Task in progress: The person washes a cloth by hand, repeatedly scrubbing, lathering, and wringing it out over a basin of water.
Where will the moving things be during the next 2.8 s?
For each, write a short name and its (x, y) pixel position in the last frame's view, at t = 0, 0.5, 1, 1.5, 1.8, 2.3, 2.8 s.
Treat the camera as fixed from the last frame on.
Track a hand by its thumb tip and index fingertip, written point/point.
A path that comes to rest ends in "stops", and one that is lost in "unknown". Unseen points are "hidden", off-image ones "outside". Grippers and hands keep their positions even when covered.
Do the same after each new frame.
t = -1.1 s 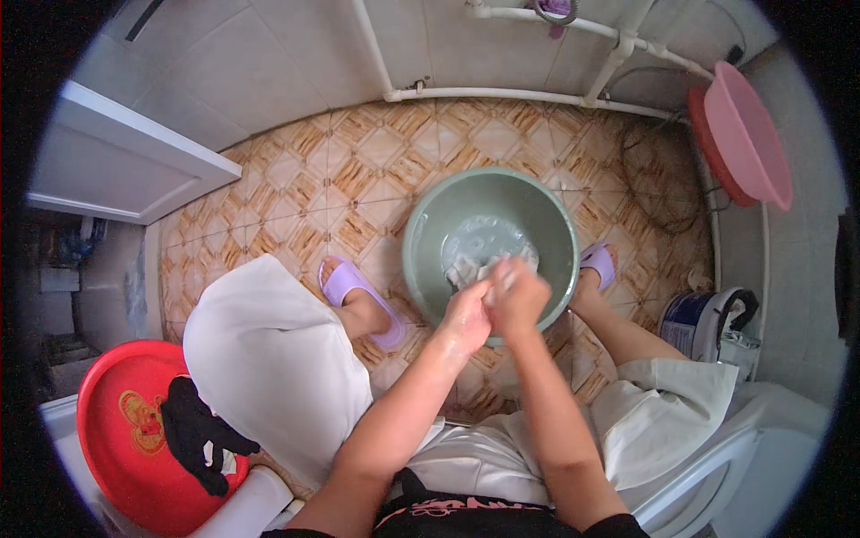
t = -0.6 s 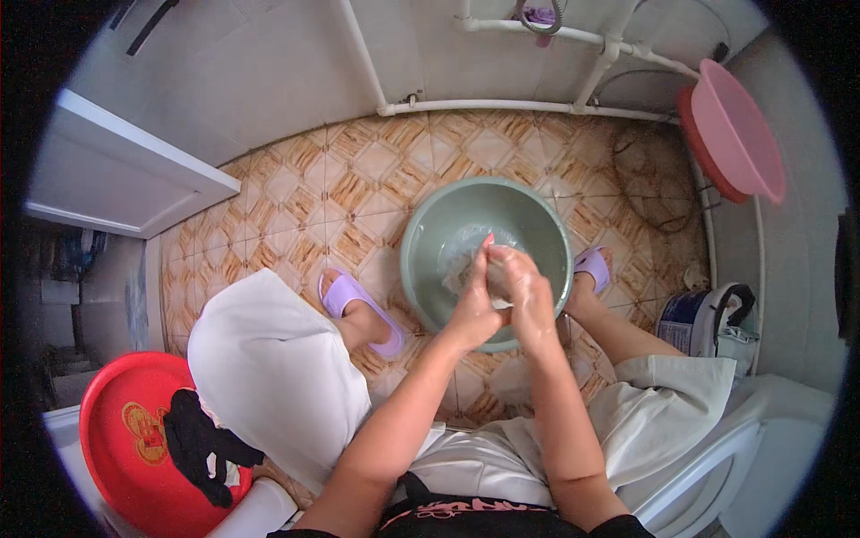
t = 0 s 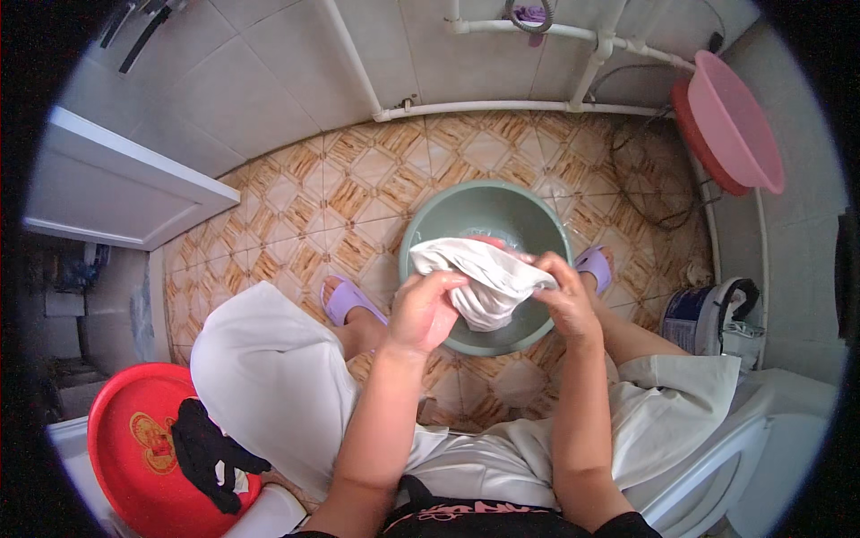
wet white cloth: (484, 278) (483, 285) (479, 286) (492, 290) (502, 288) (496, 275) (511, 288)
left hand: (462, 276)/(485, 240) (471, 277)/(483, 288) (485, 274)/(496, 279) (467, 283)/(477, 288) (466, 259)/(471, 247) (488, 277)/(512, 269) (476, 259)/(511, 251)
right hand: (526, 301)/(528, 270) (449, 304)/(460, 297) (490, 270)/(496, 275) (441, 303)/(453, 306) (591, 233)/(569, 258) (466, 285)/(477, 287) (545, 239)/(549, 251)

